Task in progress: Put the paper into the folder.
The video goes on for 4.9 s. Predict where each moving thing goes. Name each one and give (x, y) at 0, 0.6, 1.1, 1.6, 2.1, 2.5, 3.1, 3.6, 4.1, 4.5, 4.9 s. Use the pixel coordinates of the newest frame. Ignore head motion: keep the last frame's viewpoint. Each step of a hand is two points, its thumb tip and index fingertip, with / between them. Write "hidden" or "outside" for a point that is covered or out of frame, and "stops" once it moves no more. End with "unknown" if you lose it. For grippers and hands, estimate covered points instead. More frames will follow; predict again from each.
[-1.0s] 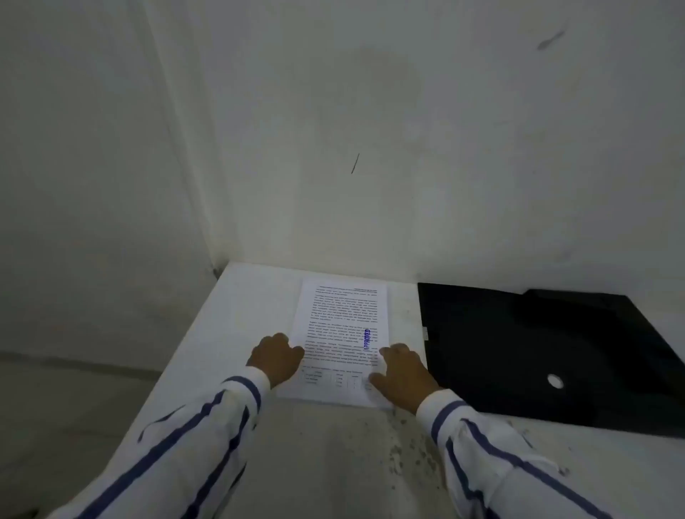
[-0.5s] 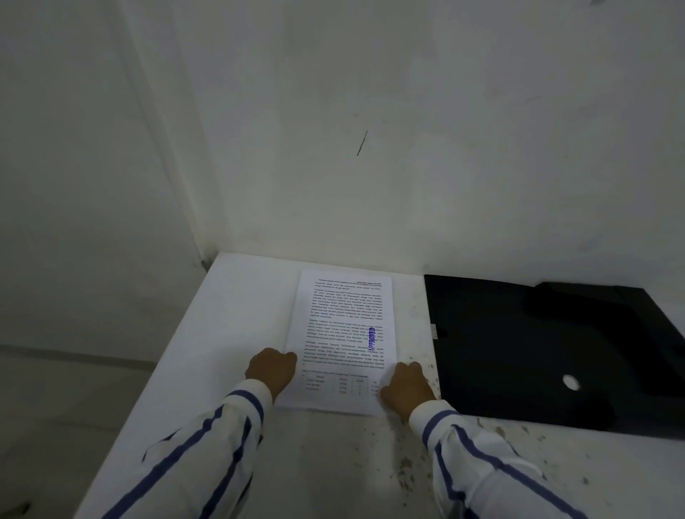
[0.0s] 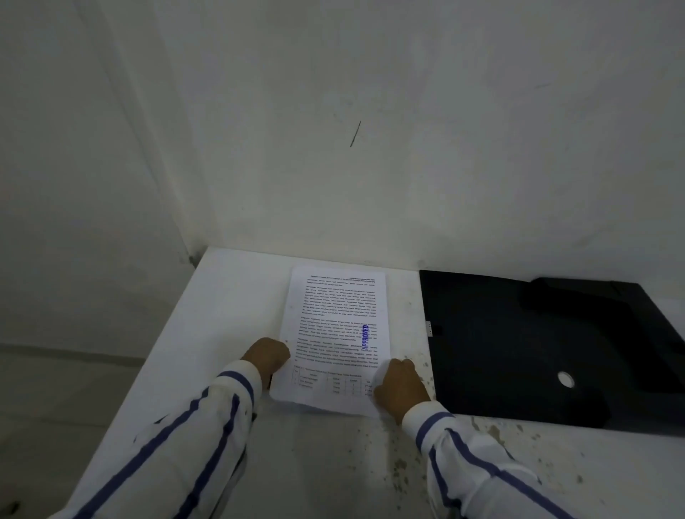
printed paper sheets with blue stamp: (335, 335) (338, 334) (415, 324) (532, 343) (543, 349) (535, 350) (540, 349) (581, 354) (629, 359) (662, 357) (680, 356)
left hand: (285, 356)/(289, 361) (289, 358)/(298, 357) (362, 342)/(381, 347) (475, 362)/(493, 358) (480, 367)/(484, 364) (474, 368)/(473, 366) (472, 367)/(465, 353) (504, 371)/(495, 356) (540, 370)/(535, 355) (559, 369)/(553, 354) (579, 371)/(568, 355)
right hand: (383, 379)/(386, 377) (387, 367)/(379, 359) (466, 369)/(460, 359) (578, 381)/(571, 372) (583, 377)/(571, 370) (613, 383)/(607, 364) (633, 406)/(621, 383) (652, 413)/(621, 384) (647, 411)/(638, 409) outside/(683, 386) outside/(671, 404)

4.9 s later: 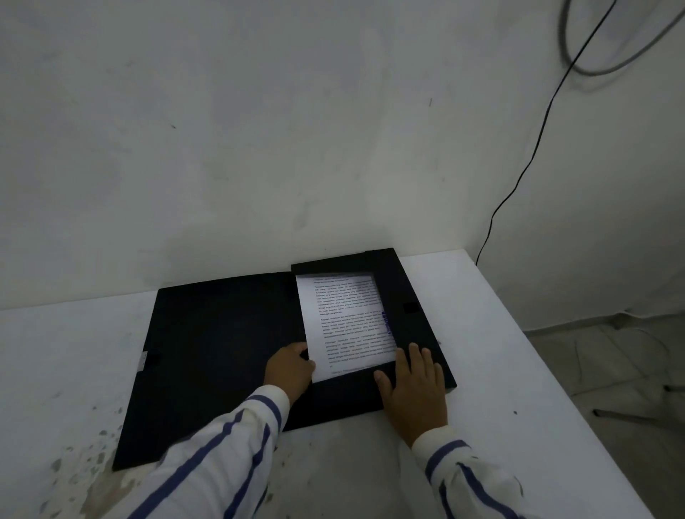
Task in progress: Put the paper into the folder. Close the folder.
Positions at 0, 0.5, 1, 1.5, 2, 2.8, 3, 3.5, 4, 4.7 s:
printed paper sheets with blue stamp: (351, 331) (355, 327) (352, 328) (336, 340) (336, 340) (336, 340) (336, 340) hidden hidden hidden
black box folder: (291, 349) (291, 349) (291, 349) (291, 349) (292, 347) (304, 343) (333, 325) (370, 321) (371, 327) (368, 329)
left hand: (309, 362)/(311, 345) (316, 360)/(312, 335) (308, 359)/(305, 336) (174, 405)/(158, 396) (148, 413)/(140, 420) (209, 326)/(229, 295) (286, 327)/(300, 297) (337, 337)/(317, 319) (345, 345)/(318, 321) (344, 347)/(318, 322)
right hand: (383, 358)/(399, 370) (385, 357)/(399, 374) (379, 361)/(397, 369) (263, 411)/(271, 373) (237, 437)/(246, 395) (206, 306)/(215, 275) (318, 287)/(312, 253) (438, 321)/(429, 296) (419, 330)/(424, 318) (410, 336)/(415, 312)

